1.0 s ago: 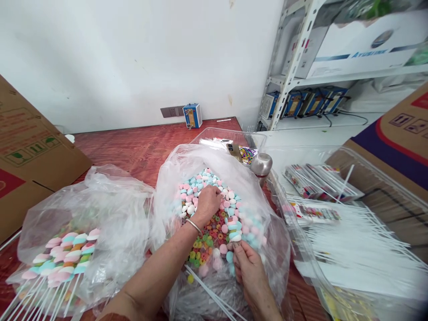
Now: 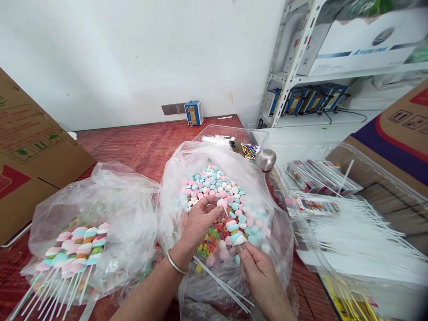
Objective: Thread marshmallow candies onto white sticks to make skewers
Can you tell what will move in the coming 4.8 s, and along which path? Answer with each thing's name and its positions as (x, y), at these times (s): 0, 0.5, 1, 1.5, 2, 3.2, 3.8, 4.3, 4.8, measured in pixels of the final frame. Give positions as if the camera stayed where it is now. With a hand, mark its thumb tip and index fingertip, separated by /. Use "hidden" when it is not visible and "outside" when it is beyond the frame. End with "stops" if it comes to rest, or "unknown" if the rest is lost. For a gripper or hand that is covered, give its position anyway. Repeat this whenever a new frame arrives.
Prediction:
white skewer stick: (240, 245) (242, 249) (238, 243) (232, 241) (207, 248) (36, 265) stops
white skewer stick: hidden hidden hidden hidden hidden (215, 283) (281, 266) (279, 258) (278, 251)
pastel marshmallow: (222, 204) (225, 209) (224, 209) (223, 209) (198, 211) (69, 229) stops
left hand: (225, 206)/(220, 200) (230, 213)/(227, 205) (225, 204)/(223, 203) (226, 207)/(229, 211) (191, 218)/(194, 210) (174, 251)/(185, 244) (239, 275)/(246, 272) (229, 219)/(230, 220) (231, 217)/(240, 220)
right hand: (237, 245)/(230, 256) (240, 245)/(238, 258) (232, 240)/(228, 254) (232, 246)/(225, 248) (204, 255)/(204, 257) (224, 275)/(220, 272) (272, 255)/(259, 240) unknown

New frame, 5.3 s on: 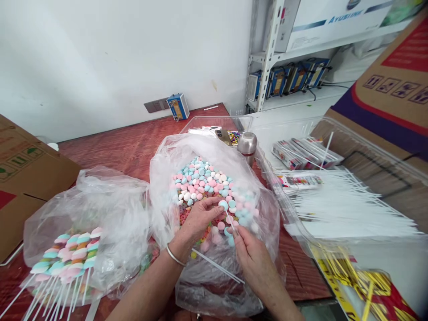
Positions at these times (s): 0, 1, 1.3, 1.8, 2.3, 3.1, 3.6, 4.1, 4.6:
white skewer stick: (236, 232) (230, 235) (223, 229) (216, 232) (222, 228) (226, 226) (228, 231) (235, 226) (237, 227)
pastel marshmallow: (223, 205) (225, 227) (218, 221) (211, 224) (218, 221) (222, 218) (223, 221) (231, 220) (234, 220)
orange gummy ring: hidden hidden hidden hidden hidden (217, 210) (219, 214) (228, 213) (232, 214)
left hand: (225, 206)/(226, 201) (212, 228)/(222, 213) (197, 209)/(201, 209) (204, 213)/(206, 211) (204, 206)/(209, 201) (219, 207)/(218, 208) (220, 205)/(225, 208) (221, 196)/(226, 197) (217, 184)/(221, 183)
right hand: (234, 232)/(225, 234) (229, 234)/(229, 245) (221, 229)/(224, 242) (215, 231)/(217, 242) (220, 227)/(220, 240) (224, 225)/(223, 239) (229, 233)/(225, 237) (232, 223)/(232, 238) (235, 225)/(232, 237)

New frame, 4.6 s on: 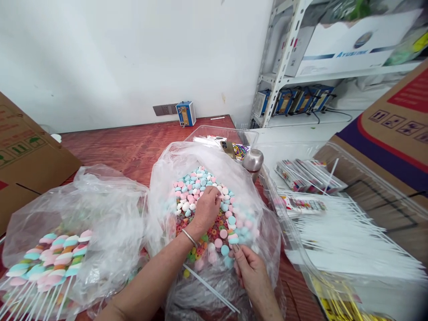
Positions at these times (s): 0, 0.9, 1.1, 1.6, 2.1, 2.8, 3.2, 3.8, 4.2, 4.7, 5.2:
white skewer stick: (235, 247) (234, 246) (239, 239) (240, 239) (228, 258) (229, 254) (227, 252) (227, 266) (221, 250) (208, 234) (210, 233)
pastel marshmallow: (233, 239) (232, 238) (237, 231) (240, 227) (225, 249) (226, 246) (225, 244) (228, 256) (217, 243) (204, 228) (205, 228)
pastel marshmallow: hidden hidden (224, 193) (224, 232) (213, 219) (218, 227) (222, 234) (225, 246) (210, 232) (197, 223) (197, 224)
orange gummy ring: (231, 232) (230, 231) (235, 223) (238, 217) (221, 238) (223, 237) (224, 239) (217, 238) (213, 237) (200, 225) (201, 226)
left hand: (218, 197)/(222, 197) (224, 192)/(225, 191) (224, 195)/(225, 193) (230, 238)/(231, 226) (220, 226)/(215, 214) (222, 232)/(220, 223) (221, 241)/(223, 232) (216, 221)/(220, 232) (202, 219)/(204, 215) (186, 219)/(185, 222) (185, 219)/(186, 221)
right hand: (234, 244)/(229, 257) (234, 244)/(229, 258) (237, 239)/(234, 253) (229, 238)/(229, 239) (224, 259)/(219, 270) (225, 253)/(216, 255) (223, 251)/(218, 254) (225, 271)/(222, 268) (218, 251)/(217, 260) (210, 232)/(210, 241) (211, 231)/(212, 243)

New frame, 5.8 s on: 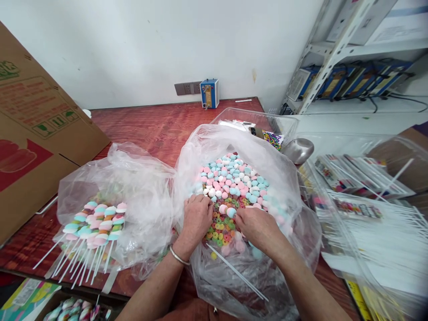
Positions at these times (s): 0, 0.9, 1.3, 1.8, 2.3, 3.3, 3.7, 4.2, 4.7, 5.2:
white skewer stick: (237, 216) (241, 217) (246, 222) (242, 233) (246, 241) (259, 234) (258, 232) (257, 232) (267, 230) (267, 231)
pastel marshmallow: (231, 212) (235, 213) (240, 217) (239, 226) (244, 233) (256, 226) (256, 225) (255, 224) (267, 222) (266, 221)
pastel marshmallow: (223, 209) (225, 208) (229, 208) (233, 212) (239, 220) (252, 214) (251, 212) (251, 213) (263, 208) (263, 205)
pastel marshmallow: hidden hidden hidden hidden hidden hidden hidden hidden (236, 183) (248, 216)
orange gummy ring: (227, 210) (230, 210) (234, 213) (236, 219) (241, 226) (254, 219) (253, 219) (253, 218) (264, 215) (264, 213)
green gummy ring: hidden (213, 200) (222, 202) (232, 206) (238, 214) (251, 207) (249, 206) (249, 206) (261, 201) (262, 197)
left hand: (212, 206)/(211, 207) (213, 198)/(211, 200) (223, 201)/(224, 200) (229, 198)/(239, 205) (233, 206)/(246, 214) (233, 191)/(239, 187) (226, 190)/(229, 192) (228, 183)/(230, 185) (240, 187)/(236, 182) (256, 220)/(248, 212)
right hand: (239, 214)/(240, 226) (242, 216)/(246, 231) (246, 222)/(255, 237) (244, 241)/(236, 242) (248, 244)/(240, 236) (258, 232)/(250, 237) (258, 232)/(249, 232) (257, 231)/(250, 237) (263, 228)/(260, 239) (264, 233)/(257, 242)

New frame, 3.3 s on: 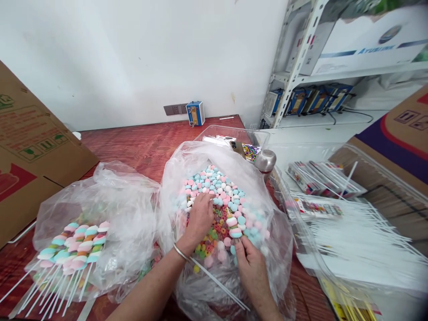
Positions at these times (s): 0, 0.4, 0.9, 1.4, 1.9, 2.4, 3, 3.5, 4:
white skewer stick: (238, 241) (238, 239) (237, 239) (244, 235) (241, 235) (234, 267) (233, 262) (221, 256) (211, 262)
pastel marshmallow: (235, 233) (235, 232) (235, 232) (243, 227) (239, 226) (231, 256) (230, 251) (219, 247) (211, 254)
pastel marshmallow: (231, 221) (231, 220) (231, 220) (239, 215) (236, 211) (225, 238) (226, 236) (215, 233) hidden
pastel marshmallow: hidden hidden hidden (216, 193) (222, 222) (215, 218) (220, 221) (215, 219) (197, 220)
orange gummy ring: (233, 226) (233, 226) (232, 226) (241, 221) (237, 218) (228, 246) (228, 243) (217, 240) hidden
green gummy ring: (230, 215) (229, 214) (229, 214) (238, 207) (235, 203) (222, 230) (224, 228) (214, 225) hidden
left hand: (213, 200)/(218, 196) (209, 200)/(212, 202) (211, 193)/(213, 196) (219, 196)/(216, 192) (228, 225)/(223, 218) (220, 225)/(215, 215) (224, 227)/(221, 220) (216, 210)/(220, 218) (193, 215)/(199, 217)
right hand: (236, 239)/(231, 244) (236, 238)/(230, 240) (236, 238)/(231, 245) (239, 234)/(238, 245) (237, 237)/(233, 247) (230, 264)/(229, 282) (228, 260)/(228, 275) (221, 258)/(217, 264) (215, 270)/(211, 260)

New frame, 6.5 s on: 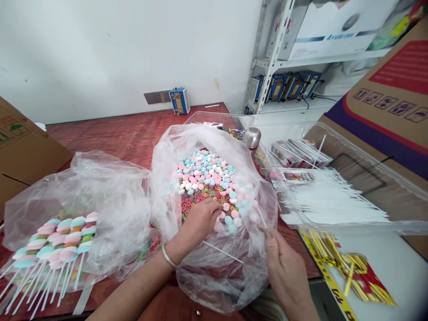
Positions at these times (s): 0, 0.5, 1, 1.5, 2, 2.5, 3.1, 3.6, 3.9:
white skewer stick: (266, 228) (247, 224) (255, 226) (256, 226) (237, 232) (230, 242) (233, 238) (239, 223) (237, 222)
pastel marshmallow: hidden hidden (232, 193) (237, 205) (218, 208) (220, 212) (224, 224) (231, 212) (228, 211)
left hand: (219, 209)/(223, 212) (220, 196)/(223, 195) (232, 195)/(235, 191) (242, 209)/(237, 202) (225, 212)/(218, 203) (225, 219)/(221, 209) (220, 232)/(228, 216) (223, 203)/(226, 204) (220, 201)/(224, 204)
right hand: (266, 234)/(257, 226) (249, 230)/(243, 222) (254, 227)/(250, 227) (249, 215)/(241, 208) (236, 233)/(226, 222) (229, 237)/(219, 240) (226, 232)/(224, 242) (236, 218)/(234, 229) (235, 217)/(233, 228)

